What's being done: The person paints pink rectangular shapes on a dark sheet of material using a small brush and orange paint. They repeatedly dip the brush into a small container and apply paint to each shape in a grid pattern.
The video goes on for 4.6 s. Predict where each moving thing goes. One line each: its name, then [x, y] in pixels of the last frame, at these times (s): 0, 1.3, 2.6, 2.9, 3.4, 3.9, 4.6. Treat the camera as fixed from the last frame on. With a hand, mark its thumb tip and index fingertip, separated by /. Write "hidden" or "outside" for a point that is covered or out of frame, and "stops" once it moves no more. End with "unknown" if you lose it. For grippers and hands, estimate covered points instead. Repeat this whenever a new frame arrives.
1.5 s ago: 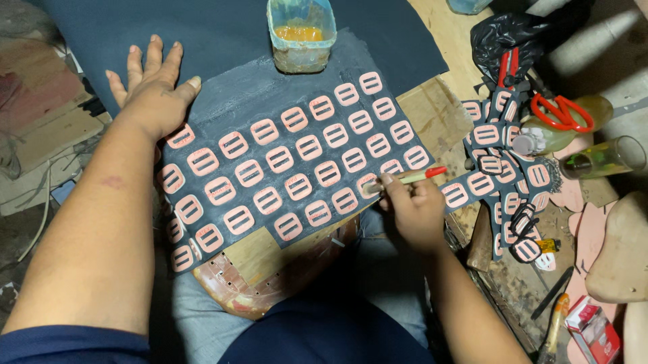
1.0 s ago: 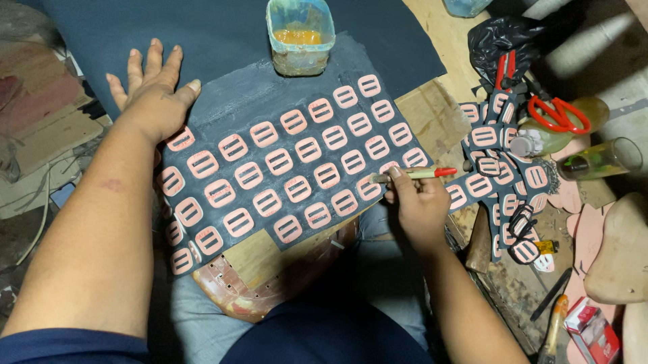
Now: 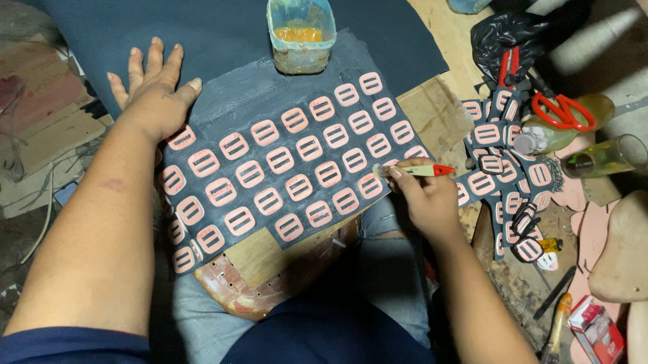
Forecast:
small brush with red-tipped handle: [413, 171] [406, 183] [414, 191] [414, 188] [422, 104] [323, 13] [394, 146]
left hand: [203, 81]/[180, 42] [206, 83]/[184, 43] [213, 81]/[191, 40] [214, 82]/[191, 41] [218, 83]/[195, 44] [216, 86]/[193, 47] unknown
right hand: [399, 171]/[395, 169] [388, 186]/[388, 182] [394, 193]/[397, 190] [397, 190]/[397, 189] [412, 102]/[402, 95] [314, 21]/[319, 7] [378, 150]/[382, 147]

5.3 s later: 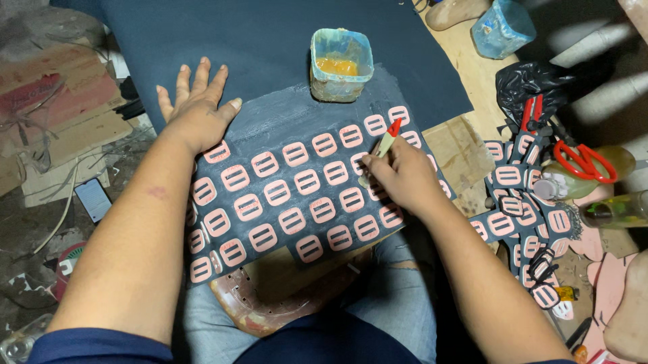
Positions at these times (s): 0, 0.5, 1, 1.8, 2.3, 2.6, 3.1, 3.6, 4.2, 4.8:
small brush with red-tipped handle: [382, 148] [391, 154] [409, 178] [394, 201] [406, 202] [396, 202] [413, 201] [398, 211] [420, 183] [428, 194]
right hand: [369, 160]/[382, 159] [375, 165]/[381, 158] [393, 187]/[400, 180] [382, 202]/[384, 193] [392, 202]/[395, 195] [386, 202]/[390, 194] [394, 199]/[398, 199] [384, 202]/[391, 203] [399, 177]/[405, 179] [409, 191]/[413, 194]

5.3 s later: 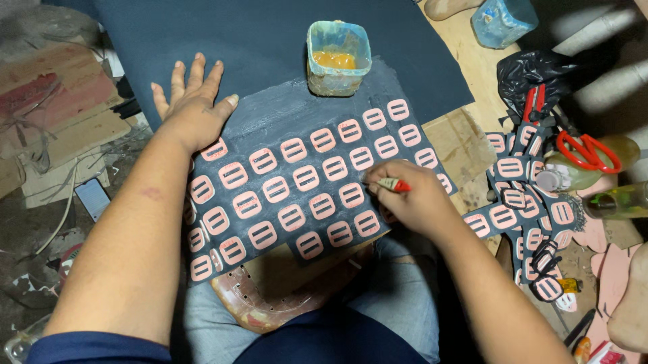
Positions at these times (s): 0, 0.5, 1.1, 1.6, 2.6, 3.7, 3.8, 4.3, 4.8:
small brush with red-tipped handle: [387, 183] [416, 190] [430, 178] [408, 172] [410, 60] [375, 110] [387, 108] [374, 156] [386, 154]
left hand: [236, 101]/[219, 63] [235, 101]/[218, 63] [237, 101]/[217, 60] [287, 247]/[287, 236] [271, 271]/[270, 262] [295, 283]/[298, 256] [294, 283]/[298, 256] [297, 283]/[301, 256] [297, 287]/[301, 257]
right hand: [377, 188]/[376, 181] [402, 194]/[401, 185] [407, 181]/[408, 174] [391, 176]/[389, 171] [408, 49]/[405, 55] [367, 113]/[379, 108] [374, 109]/[387, 104] [368, 164]/[365, 158] [377, 159]/[377, 152]

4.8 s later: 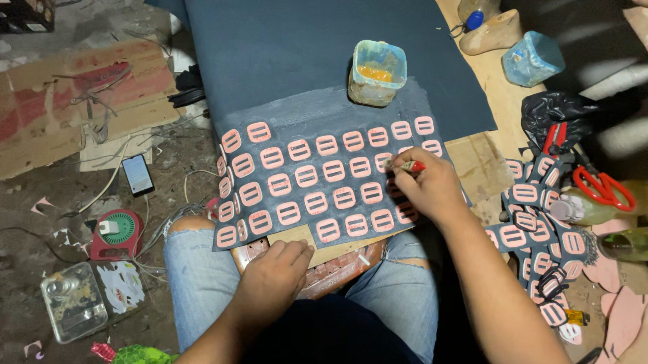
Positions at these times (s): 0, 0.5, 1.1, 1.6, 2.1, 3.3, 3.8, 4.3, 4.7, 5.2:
small brush with red-tipped handle: [406, 167] [410, 150] [411, 159] [419, 143] [407, 165] [427, 163] [423, 154] [406, 167] [424, 165] [419, 169]
right hand: [396, 170]/[398, 164] [402, 153]/[404, 151] [402, 155]/[407, 158] [409, 145]/[415, 147] [395, 157]/[405, 173] [416, 171]/[411, 167] [411, 161]/[409, 159] [401, 172]/[396, 170] [416, 170]/[413, 167] [414, 169]/[410, 168]

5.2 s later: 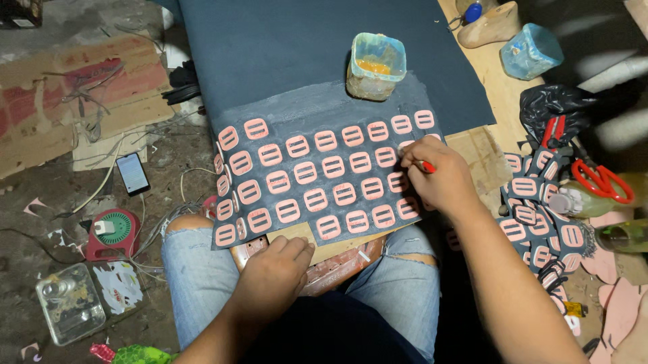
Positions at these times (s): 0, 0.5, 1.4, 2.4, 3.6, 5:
small brush with red-tipped handle: [418, 164] [410, 163] [408, 163] [390, 172] [412, 141] [457, 192]
left hand: [304, 274]/[311, 249] [304, 275]/[312, 251] [305, 271]/[313, 252] [307, 271]/[314, 255] [306, 273]/[312, 256] [291, 277]/[298, 250]
right hand: [412, 164]/[409, 163] [401, 169]/[399, 165] [394, 164]/[395, 165] [378, 177]/[378, 173] [400, 141]/[400, 144] [450, 186]/[461, 183]

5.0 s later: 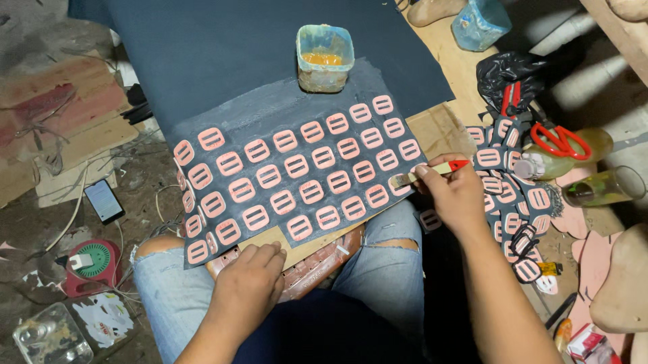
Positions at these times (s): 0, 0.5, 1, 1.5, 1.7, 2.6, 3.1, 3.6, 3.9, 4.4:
small brush with red-tipped handle: [431, 172] [429, 157] [435, 162] [416, 198] [429, 202] [438, 198] [423, 187] [443, 186] [424, 185] [434, 186]
right hand: [424, 167]/[434, 163] [418, 155]/[431, 156] [425, 161]/[435, 156] [410, 205]/[408, 197] [423, 208]/[422, 201] [425, 202]/[430, 200] [412, 188]/[419, 180] [429, 187]/[435, 182] [409, 193]/[415, 186] [428, 191]/[429, 184]

